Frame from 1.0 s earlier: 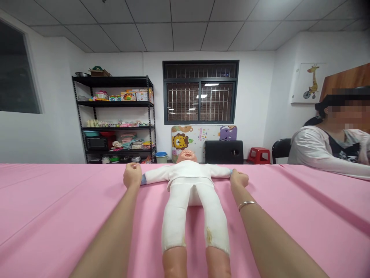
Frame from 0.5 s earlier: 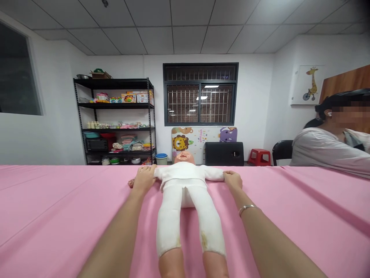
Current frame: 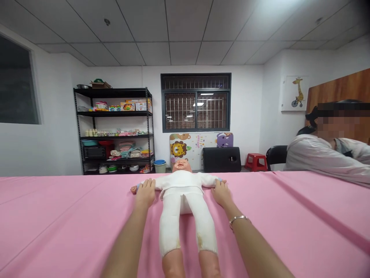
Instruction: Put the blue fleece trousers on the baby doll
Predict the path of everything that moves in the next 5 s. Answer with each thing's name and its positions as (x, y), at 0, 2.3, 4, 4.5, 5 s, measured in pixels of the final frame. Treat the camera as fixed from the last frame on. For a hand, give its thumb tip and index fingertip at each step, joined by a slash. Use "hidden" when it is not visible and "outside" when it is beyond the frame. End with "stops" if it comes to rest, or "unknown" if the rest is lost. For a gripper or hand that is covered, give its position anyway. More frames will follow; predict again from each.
baby doll in white top: (182, 189) (183, 215) (183, 215) (192, 197) (187, 185)
blue fleece trousers: hidden outside outside outside (170, 249)
left hand: (151, 190)/(154, 182) outside/(190, 248) outside/(176, 270) (179, 277)/(185, 258) (160, 204)/(162, 202)
right hand: (214, 189)/(214, 185) (199, 264)/(184, 241) (179, 204)/(169, 214) unknown

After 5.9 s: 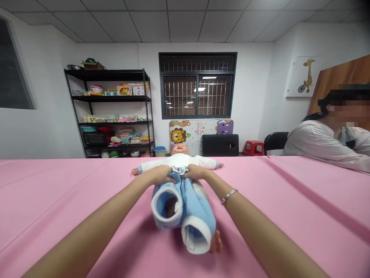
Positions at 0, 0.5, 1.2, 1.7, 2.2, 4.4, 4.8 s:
blue fleece trousers: (184, 202) (184, 205) (182, 214) (173, 211) (173, 192) (176, 211) (183, 215)
left hand: (176, 183)/(177, 179) (174, 175)/(173, 170) (165, 209)/(170, 182) (166, 188)/(169, 182) (168, 180)/(171, 182) (180, 199)/(173, 203) (187, 199)/(182, 204)
right hand: (182, 177)/(185, 178) (179, 177)/(185, 180) (182, 174)/(184, 180) (178, 187)/(175, 177) (190, 174)/(190, 171) unknown

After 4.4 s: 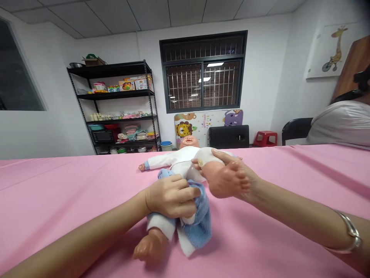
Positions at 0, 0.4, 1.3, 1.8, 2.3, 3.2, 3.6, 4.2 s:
baby doll in white top: hidden (193, 163) (197, 162) (197, 158) (193, 162) (199, 157) stops
blue fleece trousers: (191, 218) (200, 224) (205, 228) (188, 208) (199, 221) (187, 204) stops
left hand: (195, 203)/(186, 207) (204, 203)/(198, 208) (223, 206)/(210, 214) (205, 170)/(191, 175) (214, 215)/(204, 198) (199, 166)/(191, 166) (191, 156)/(184, 161) (194, 157)/(194, 158)

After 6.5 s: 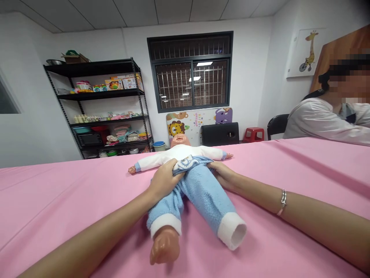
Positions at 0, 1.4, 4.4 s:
blue fleece trousers: (188, 189) (186, 188) (190, 177)
left hand: (184, 171)/(182, 169) (179, 170)/(179, 167) (172, 169)/(176, 163)

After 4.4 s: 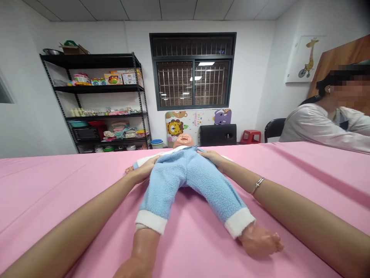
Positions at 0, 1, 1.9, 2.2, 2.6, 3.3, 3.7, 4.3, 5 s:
blue fleece trousers: (186, 174) (185, 174) (189, 186) (188, 187) (188, 189) (187, 186) stops
left hand: (169, 166)/(173, 159) (166, 159)/(166, 164) (179, 145)/(183, 144) (178, 150)/(179, 144) (182, 163)/(181, 166) (148, 166)/(140, 169) (158, 155)/(158, 164) unknown
right hand: (196, 151)/(193, 152) (196, 154)/(200, 158) (188, 145)/(186, 145) (187, 152)/(178, 149) (192, 154)/(184, 151) (193, 156)/(188, 160) stops

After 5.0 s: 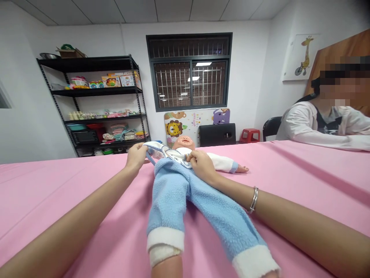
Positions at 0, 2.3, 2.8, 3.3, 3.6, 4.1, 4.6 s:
blue fleece trousers: (187, 188) (188, 191) (188, 189) (186, 187) (192, 189) (192, 189) (193, 192)
left hand: (148, 151)/(152, 147) (160, 151)/(159, 158) unknown
right hand: (194, 159)/(189, 163) (194, 160)/(190, 164) (194, 159)/(190, 164) (196, 155)/(194, 159) (196, 156)/(199, 163) (204, 153)/(203, 152) (202, 153)/(205, 151)

